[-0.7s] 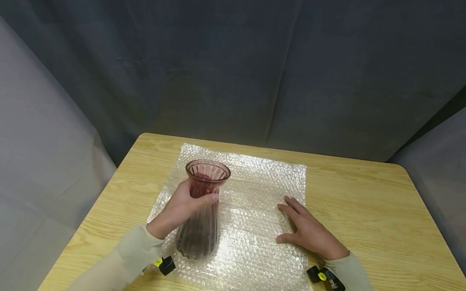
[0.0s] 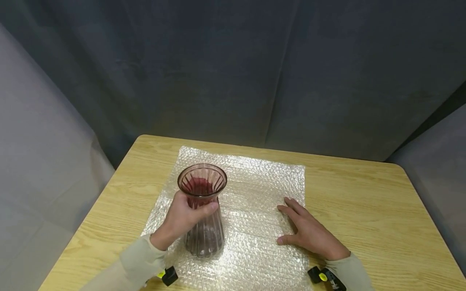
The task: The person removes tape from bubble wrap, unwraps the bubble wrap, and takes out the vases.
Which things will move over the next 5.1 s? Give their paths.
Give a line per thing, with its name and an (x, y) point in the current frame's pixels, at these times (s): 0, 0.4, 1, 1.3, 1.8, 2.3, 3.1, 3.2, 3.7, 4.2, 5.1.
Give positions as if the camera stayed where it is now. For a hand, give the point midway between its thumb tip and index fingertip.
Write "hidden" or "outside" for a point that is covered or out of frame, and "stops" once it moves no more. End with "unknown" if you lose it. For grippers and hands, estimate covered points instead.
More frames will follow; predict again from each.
red-tinted ribbed glass vase: (203, 213) (206, 215) (208, 220) (209, 221) (210, 220) (207, 216) (201, 209) (202, 209) (197, 206) (190, 200) (172, 189)
left hand: (223, 196) (224, 201) (223, 206) (223, 208) (224, 208) (223, 203) (217, 197) (217, 196) (212, 192) (204, 187) (186, 174)

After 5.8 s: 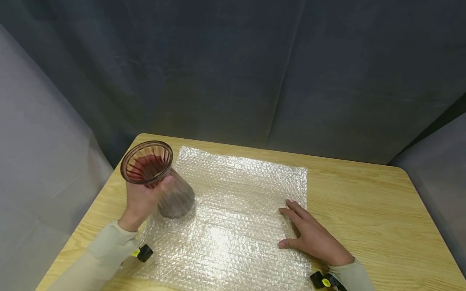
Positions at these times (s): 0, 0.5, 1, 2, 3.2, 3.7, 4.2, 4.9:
red-tinted ribbed glass vase: (162, 182) (158, 178) (154, 174) (141, 166) (135, 164) stops
left hand: (173, 166) (169, 161) (164, 159) (149, 149) (145, 149) stops

